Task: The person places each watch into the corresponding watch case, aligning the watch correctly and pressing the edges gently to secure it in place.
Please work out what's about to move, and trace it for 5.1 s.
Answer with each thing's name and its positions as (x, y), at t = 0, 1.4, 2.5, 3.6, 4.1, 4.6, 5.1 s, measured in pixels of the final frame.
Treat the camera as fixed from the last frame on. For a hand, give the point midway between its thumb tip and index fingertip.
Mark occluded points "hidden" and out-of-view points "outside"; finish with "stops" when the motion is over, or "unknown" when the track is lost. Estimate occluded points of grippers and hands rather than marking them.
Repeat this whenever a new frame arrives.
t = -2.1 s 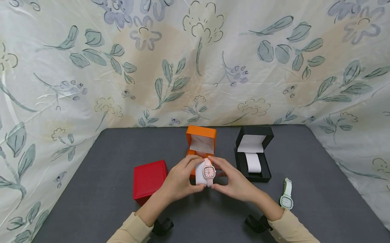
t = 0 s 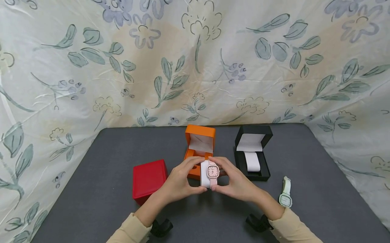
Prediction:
pink wristwatch: (213, 172) (208, 169) (202, 158) (198, 156) stops
white watch cushion: (208, 174) (208, 171) (201, 161) (197, 160) stops
left hand: (208, 176) (206, 173) (201, 161) (197, 160) stops
right hand: (211, 174) (212, 172) (206, 161) (201, 160) stops

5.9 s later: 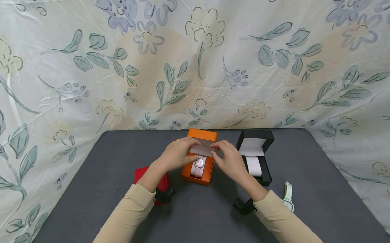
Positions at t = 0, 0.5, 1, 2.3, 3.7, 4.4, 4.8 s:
orange watch box: (200, 156) (200, 156) (200, 156) (200, 156) (199, 161) (198, 163) (198, 164)
left hand: (200, 152) (198, 137) (194, 130) (194, 133) (192, 148) (190, 163) (190, 167)
right hand: (212, 151) (215, 141) (216, 134) (214, 139) (211, 152) (208, 167) (207, 172)

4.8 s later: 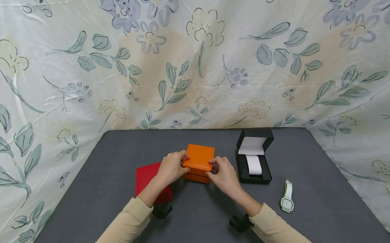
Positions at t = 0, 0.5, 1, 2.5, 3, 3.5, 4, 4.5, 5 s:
pale green wristwatch: (287, 203) (287, 203) (287, 203) (287, 203) (287, 203) (287, 203) (287, 203) (287, 203) (288, 192)
left hand: (191, 165) (190, 168) (191, 166) (215, 155) (237, 161) (248, 164) (252, 162) (253, 162) (256, 163)
right hand: (208, 170) (208, 172) (210, 169) (241, 162) (256, 164) (269, 170) (284, 179) (293, 188) (294, 194)

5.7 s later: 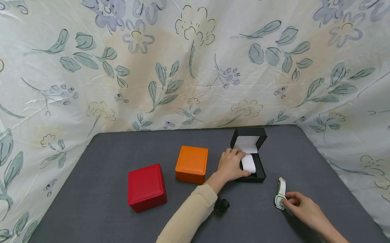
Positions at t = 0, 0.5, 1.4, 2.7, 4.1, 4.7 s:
pale green wristwatch: (280, 200) (280, 200) (281, 200) (282, 190) (253, 174) (236, 168)
white watch cushion: (248, 163) (248, 164) (249, 164) (248, 169) (229, 171) (214, 173)
left hand: (250, 164) (250, 164) (250, 163) (250, 168) (232, 172) (216, 174)
right hand: (285, 198) (284, 200) (283, 201) (283, 188) (254, 171) (238, 166)

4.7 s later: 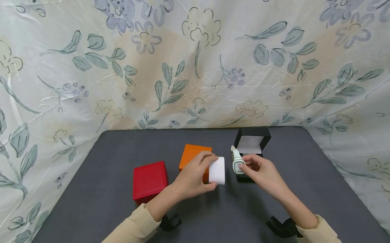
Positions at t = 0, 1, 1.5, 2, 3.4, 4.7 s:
pale green wristwatch: (239, 166) (217, 174) (217, 173) (216, 173) (216, 172) (214, 166)
white watch cushion: (217, 170) (208, 177) (208, 176) (207, 175) (208, 173) (206, 168)
left hand: (219, 172) (211, 177) (210, 176) (209, 174) (210, 173) (207, 166)
right hand: (241, 165) (219, 175) stops

